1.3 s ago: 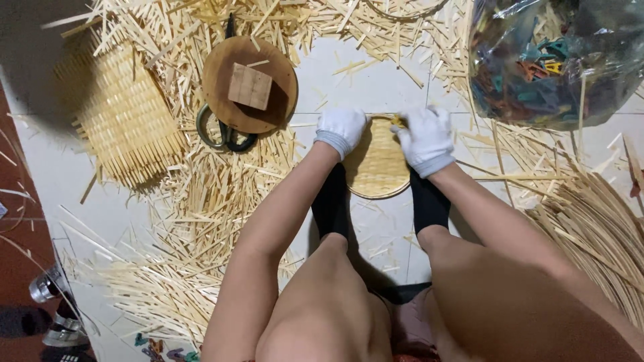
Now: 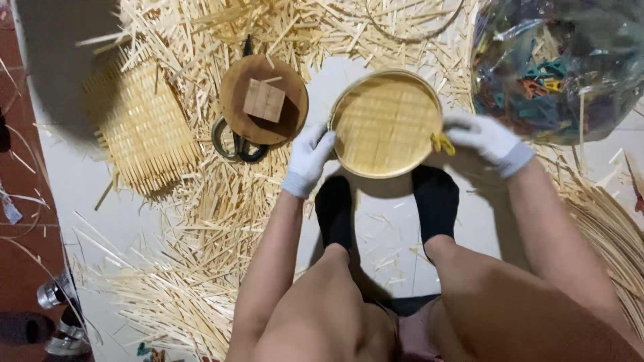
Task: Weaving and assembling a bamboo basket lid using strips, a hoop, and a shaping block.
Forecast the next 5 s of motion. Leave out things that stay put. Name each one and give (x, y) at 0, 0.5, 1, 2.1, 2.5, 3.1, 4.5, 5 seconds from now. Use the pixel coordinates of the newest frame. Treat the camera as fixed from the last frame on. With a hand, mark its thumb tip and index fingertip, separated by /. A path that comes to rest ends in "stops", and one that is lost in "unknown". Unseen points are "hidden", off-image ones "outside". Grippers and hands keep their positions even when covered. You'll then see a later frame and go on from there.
round woven bamboo lid with yellow clip: (385, 125) (406, 185) (407, 181) (384, 128) (411, 97) (423, 105) (406, 113) (406, 113)
large black-handled scissors: (240, 131) (240, 131) (240, 131) (239, 137) (236, 110) (236, 166) (340, 201) (341, 199)
round wooden shaping disc with block handle: (264, 100) (264, 100) (264, 100) (257, 112) (299, 80) stops
left hand: (335, 136)/(339, 124) (367, 178)/(378, 147) (367, 203)/(378, 173) (245, 139)/(223, 130) (253, 127)/(234, 113) (267, 189)/(256, 183) (321, 233)/(318, 216) (325, 224)/(324, 214)
right hand: (447, 135)/(438, 122) (431, 142)/(421, 131) (443, 179)/(434, 150) (427, 169)/(412, 156) (438, 126)/(444, 107) (436, 149)/(455, 123) (427, 154)/(434, 106) (423, 155)/(432, 102)

